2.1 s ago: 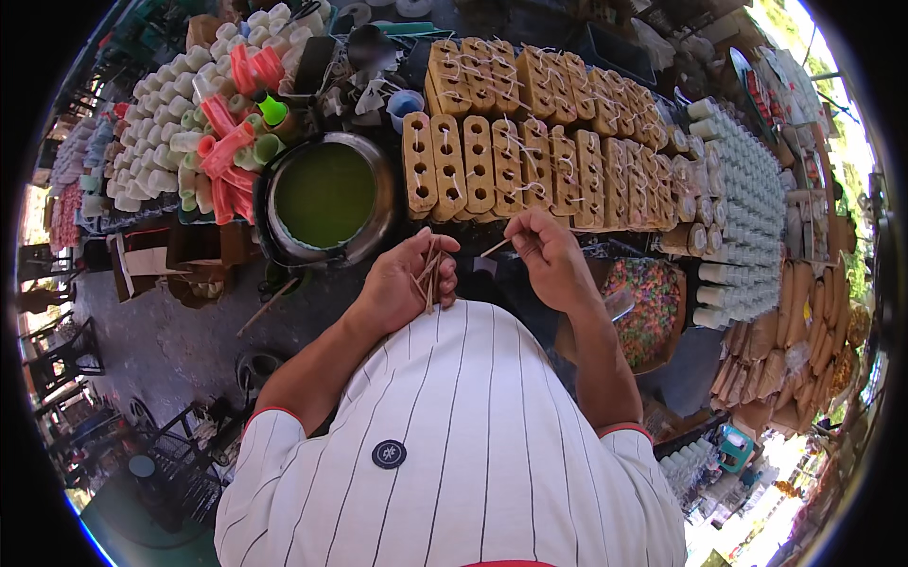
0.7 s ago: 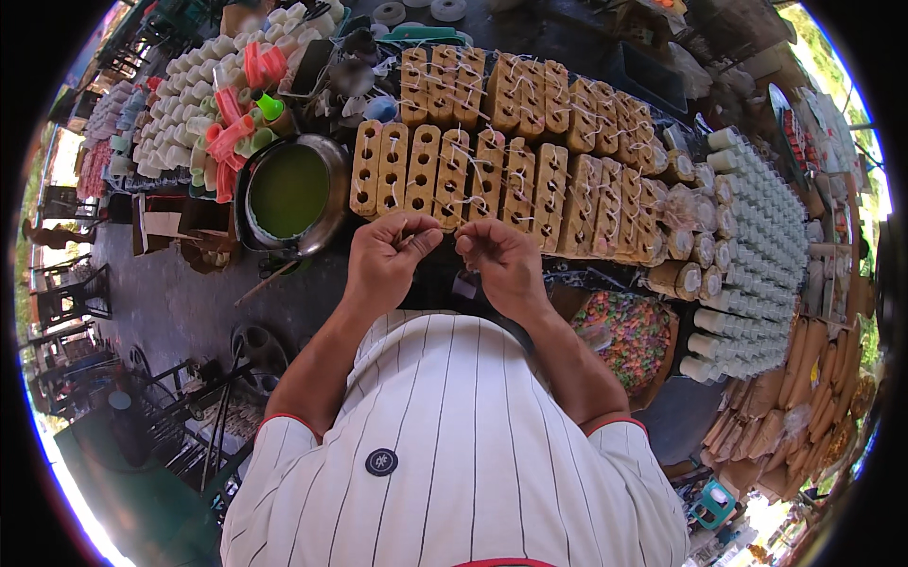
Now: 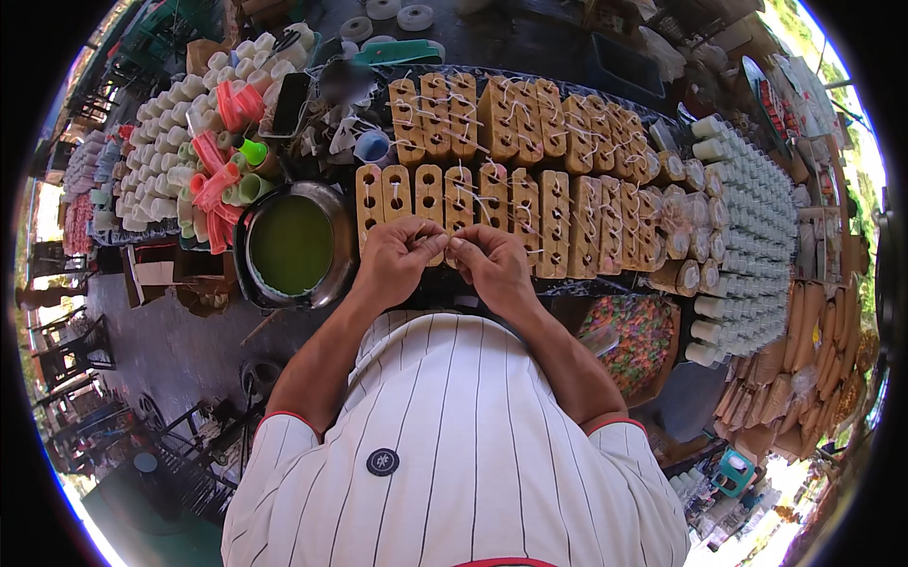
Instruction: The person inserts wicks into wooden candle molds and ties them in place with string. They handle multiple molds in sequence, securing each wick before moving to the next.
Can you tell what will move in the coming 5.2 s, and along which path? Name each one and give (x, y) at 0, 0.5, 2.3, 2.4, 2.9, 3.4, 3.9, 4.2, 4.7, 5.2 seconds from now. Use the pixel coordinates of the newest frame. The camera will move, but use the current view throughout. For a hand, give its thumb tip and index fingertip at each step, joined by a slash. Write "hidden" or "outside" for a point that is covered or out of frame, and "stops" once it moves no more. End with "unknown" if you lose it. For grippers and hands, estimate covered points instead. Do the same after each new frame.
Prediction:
thin wooden stick: (447, 244) (469, 226) (452, 196) (445, 185) (424, 176) (427, 173) (434, 177) stops
left hand: (441, 240)/(443, 241) (421, 189)/(421, 190) (409, 178)/(412, 173) (408, 175)/(410, 170) (411, 172)/(414, 172) (418, 178)/(425, 172) (415, 174)/(416, 169) (415, 181)/(414, 173) (404, 184)/(415, 176) (416, 175)/(419, 172)
right hand: (454, 243)/(448, 246) (475, 229)/(473, 230) (456, 195)/(460, 198) (450, 190)/(451, 190) (437, 184)/(439, 185) (436, 180)/(441, 180) (448, 186)/(451, 185) (447, 184)/(451, 186) (446, 184)/(448, 185) (441, 189)/(450, 187)

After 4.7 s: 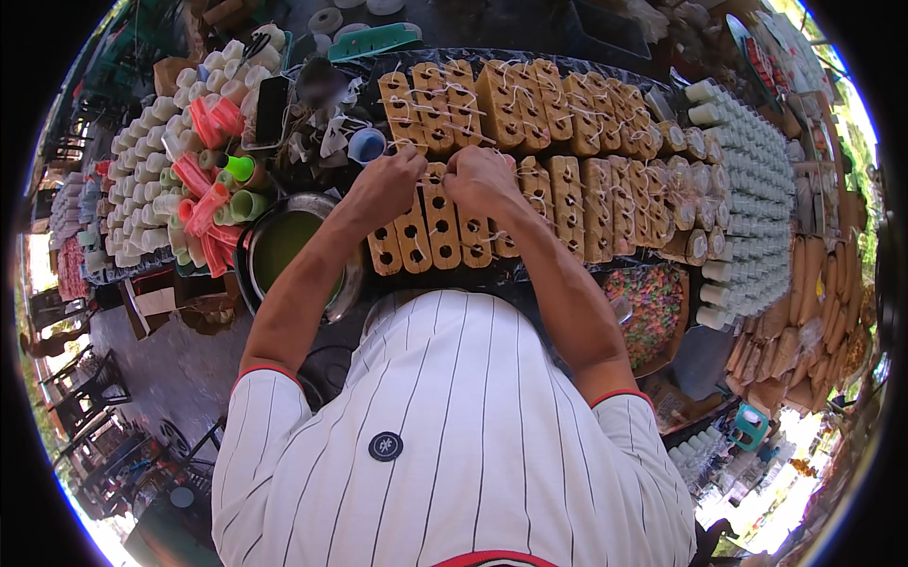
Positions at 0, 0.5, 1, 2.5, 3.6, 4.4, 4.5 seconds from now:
thin wooden stick: hidden hidden hidden hidden (455, 206) (473, 320) (477, 306)
left hand: (407, 182)/(416, 173) (419, 173)/(420, 168) (420, 171)/(419, 166) (429, 172)/(425, 169) (442, 217)/(452, 219) (465, 318)/(458, 314) (474, 313)/(469, 307)
right hand: (451, 178)/(452, 178) (446, 184)/(454, 180) (442, 184)/(451, 175) (450, 194)/(439, 177) (470, 203)/(469, 192) (493, 307)/(493, 297) (487, 306)/(486, 295)

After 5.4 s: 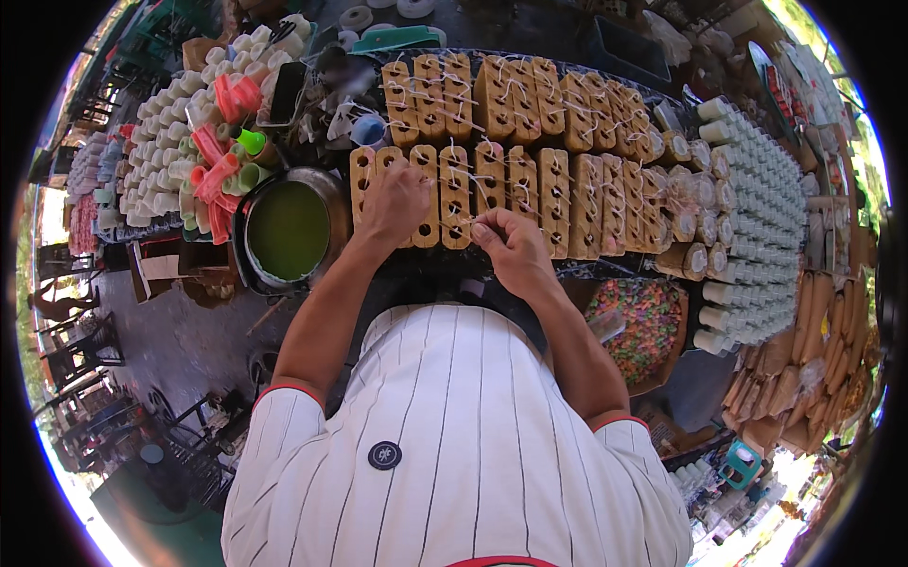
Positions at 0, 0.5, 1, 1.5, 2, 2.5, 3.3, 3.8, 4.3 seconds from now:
bundle of thin wooden sticks: hidden hidden hidden hidden hidden hidden (382, 226) (403, 256) hidden
thin wooden stick: (465, 224) (444, 190) (418, 180) stops
thin wooden stick: hidden hidden hidden hidden hidden hidden (446, 194) (452, 236) (462, 257)
left hand: (427, 182)/(419, 183) (410, 171)/(401, 175) (411, 176)/(407, 180) (418, 176)/(413, 180) (422, 173)/(417, 174) (420, 171)/(417, 165) (418, 231)/(418, 205) (438, 250)/(442, 248) (445, 271)/(447, 266)
right hand: (475, 227)/(474, 227) (451, 193)/(457, 191) (427, 188)/(435, 192) (443, 205)/(440, 197) (437, 200)/(432, 185) (439, 202)/(431, 185) (453, 187)/(448, 181) (470, 224)/(462, 218) (478, 243)/(478, 226)

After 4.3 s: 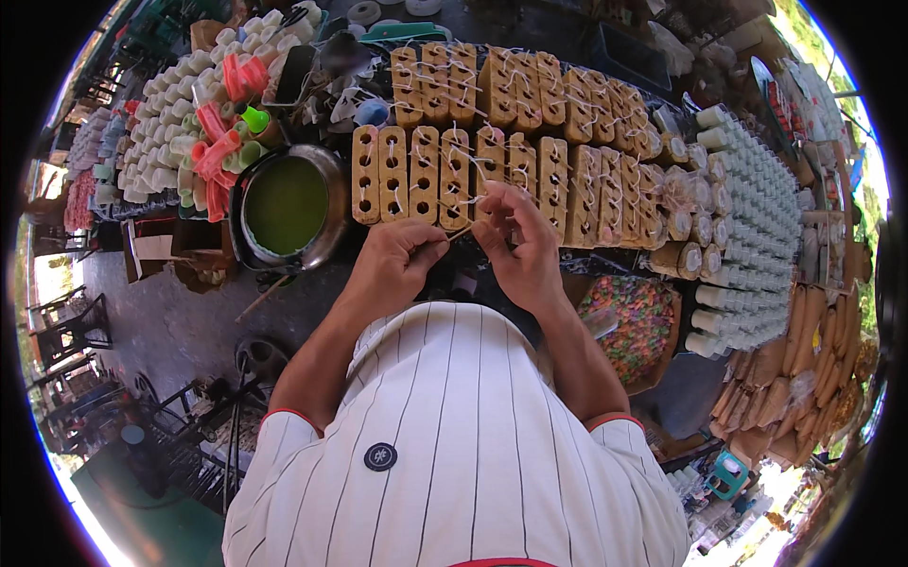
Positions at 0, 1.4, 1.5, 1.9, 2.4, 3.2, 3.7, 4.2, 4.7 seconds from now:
thin wooden stick: (460, 234) (466, 224) (457, 220) (439, 183) (440, 187) (421, 184) (424, 181) (425, 185) hidden
left hand: (442, 248)/(444, 243) (413, 188)/(415, 183) (413, 188)/(416, 179) (409, 185)/(416, 172) (400, 192)/(409, 181) (408, 182)/(407, 182) (416, 175)/(415, 176) (419, 178)/(418, 179) (425, 211)/(423, 140)
right hand: (477, 220)/(478, 204) (469, 227)/(466, 229) (464, 224)/(462, 225) (447, 188)/(450, 186) (448, 190)/(450, 189) (433, 191)/(436, 194) (435, 199)/(435, 192) (436, 206)/(432, 194) (424, 196)/(423, 181)

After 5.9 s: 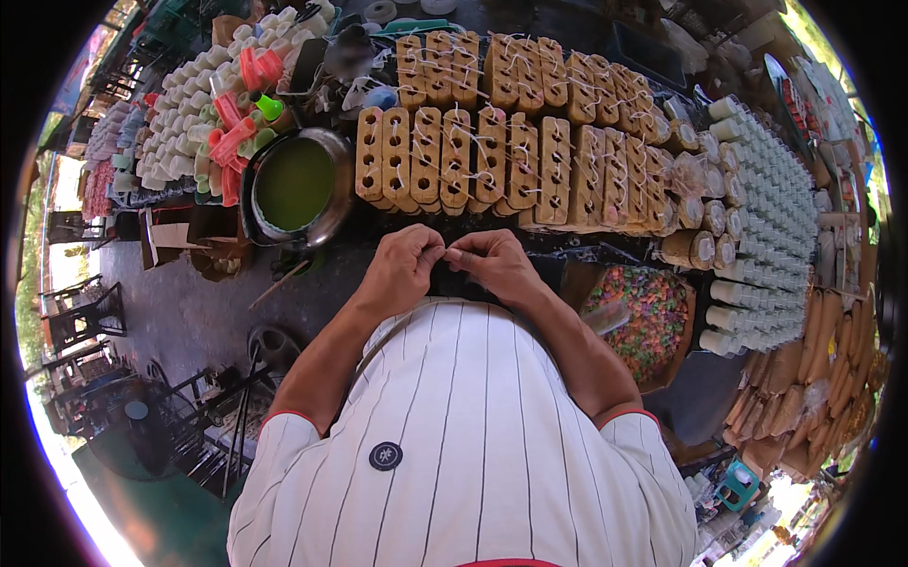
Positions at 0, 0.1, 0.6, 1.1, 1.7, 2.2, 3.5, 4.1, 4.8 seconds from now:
thin wooden stick: (445, 251) (443, 247) (436, 230) (453, 212) (443, 227) (419, 191) (447, 198) (445, 204) (432, 195)
left hand: (440, 248)/(436, 244) (438, 247)/(435, 244) (425, 227)/(424, 228) (409, 191)/(422, 190) (408, 182)/(418, 183) (395, 201)/(391, 194) (399, 212)/(401, 201) (427, 190)/(428, 195) (405, 196)/(413, 190)
right hand: (448, 257)/(447, 256) (446, 253)/(445, 254) (437, 237)/(442, 240) (457, 221)/(462, 220) (450, 234)/(454, 233) (430, 200)/(433, 200) (454, 200)/(454, 196) (454, 207)/(452, 201) (449, 207)/(447, 205)

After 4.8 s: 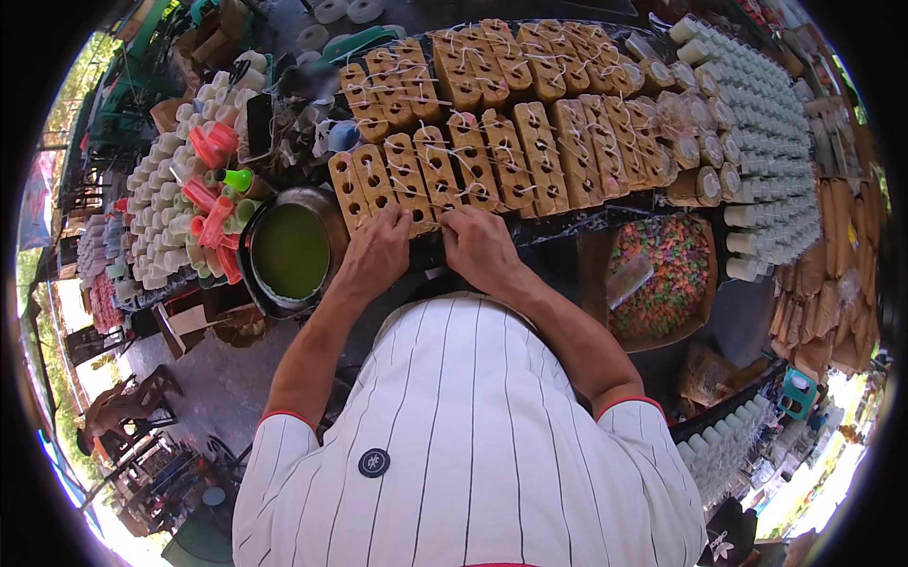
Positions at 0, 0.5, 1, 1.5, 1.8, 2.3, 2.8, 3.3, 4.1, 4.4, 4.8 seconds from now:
left hand: (400, 230)/(407, 221) (396, 219)/(391, 220) (399, 224)/(405, 211) (402, 219)/(398, 219) (401, 216)/(398, 215) (402, 213)/(398, 210) (400, 213)/(394, 209) (408, 211)/(404, 210) (413, 210)/(410, 209) (416, 211)/(415, 207) (323, 186)/(398, 185)

